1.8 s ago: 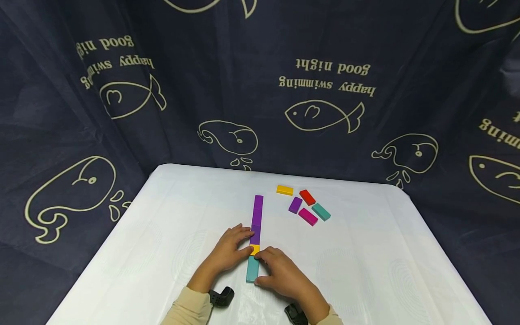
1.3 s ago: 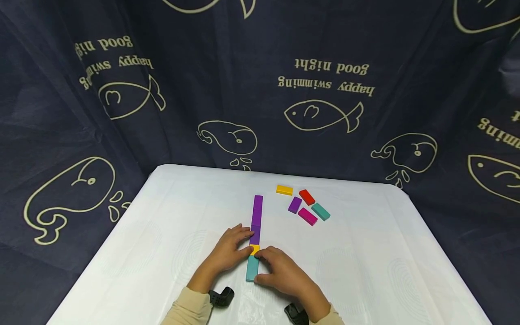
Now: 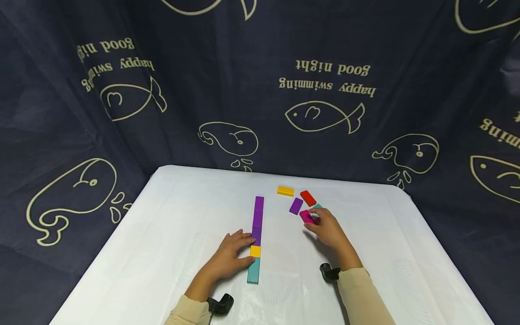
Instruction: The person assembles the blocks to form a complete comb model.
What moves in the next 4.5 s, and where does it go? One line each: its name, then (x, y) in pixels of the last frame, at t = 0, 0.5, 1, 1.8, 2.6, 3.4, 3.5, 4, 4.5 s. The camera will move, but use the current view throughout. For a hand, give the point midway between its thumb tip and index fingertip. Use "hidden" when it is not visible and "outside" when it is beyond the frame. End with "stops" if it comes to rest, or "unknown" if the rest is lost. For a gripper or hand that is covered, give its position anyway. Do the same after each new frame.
magenta block: (308, 218) (307, 221) (306, 222) (297, 231) (274, 257) (256, 283) (255, 287) (254, 298) (254, 297)
right hand: (308, 219) (307, 219) (308, 222) (298, 232) (273, 259) (254, 287) (253, 291) (252, 300) (254, 301)

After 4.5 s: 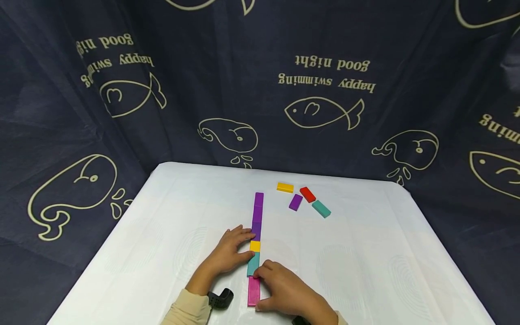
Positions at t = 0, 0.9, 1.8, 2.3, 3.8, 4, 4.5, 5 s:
purple block: (296, 202) (296, 202) (296, 202) (296, 202) (292, 205) (292, 205) (292, 205) (285, 201)
left hand: (254, 246) (255, 246) (254, 246) (252, 239) (260, 214) stops
right hand: (253, 296) (251, 295) (256, 285) (292, 226) (296, 205) (296, 205) (295, 205) (287, 200)

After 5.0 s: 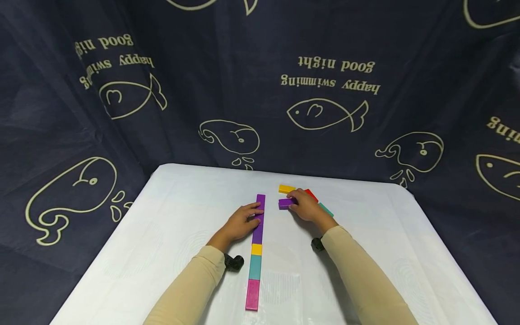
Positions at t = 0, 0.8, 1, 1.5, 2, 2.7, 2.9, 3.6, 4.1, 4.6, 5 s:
purple block: (287, 203) (277, 200) stops
teal block: (326, 209) (326, 209) (326, 209) (326, 209) (326, 209) hidden hidden (323, 211) (322, 210) (309, 210) (295, 210)
right hand: (289, 203) (278, 200) (277, 201) (275, 201) (274, 201) (295, 196) (309, 198) (325, 211) (325, 211) (312, 210) (297, 210)

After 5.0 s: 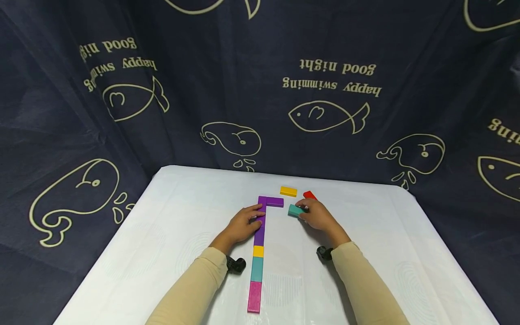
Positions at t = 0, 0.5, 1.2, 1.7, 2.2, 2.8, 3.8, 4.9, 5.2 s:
teal block: (297, 211) (283, 213) (275, 213) stops
right hand: (299, 211) (285, 212) (277, 213) (275, 213) (275, 213) (275, 213) (312, 196) (310, 199) (305, 201)

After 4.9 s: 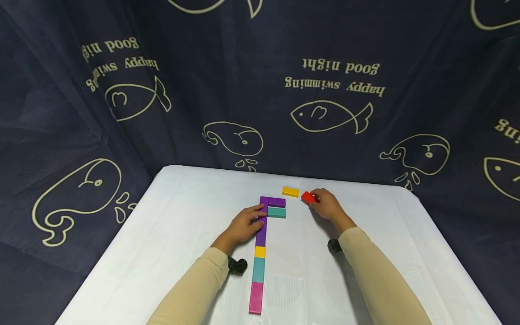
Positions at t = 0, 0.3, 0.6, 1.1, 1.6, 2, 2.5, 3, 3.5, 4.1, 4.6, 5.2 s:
red block: (309, 199) (305, 200) (298, 206) (286, 216) (276, 222) stops
right hand: (312, 199) (307, 202) (300, 207) (287, 216) (278, 224) (277, 225) (276, 225) (278, 222) (290, 202) (292, 192) (293, 194) (295, 196)

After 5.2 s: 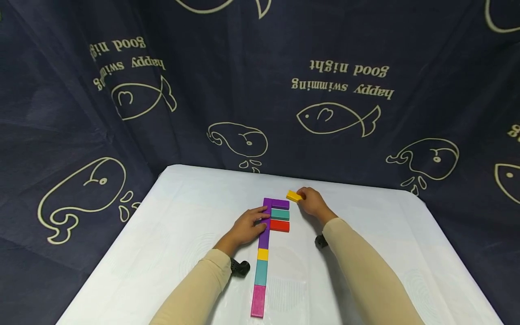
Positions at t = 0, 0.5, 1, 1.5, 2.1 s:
yellow block: (295, 197) (295, 203) (290, 216) (283, 231) (279, 238)
right hand: (299, 198) (300, 204) (293, 218) (287, 233) (282, 239)

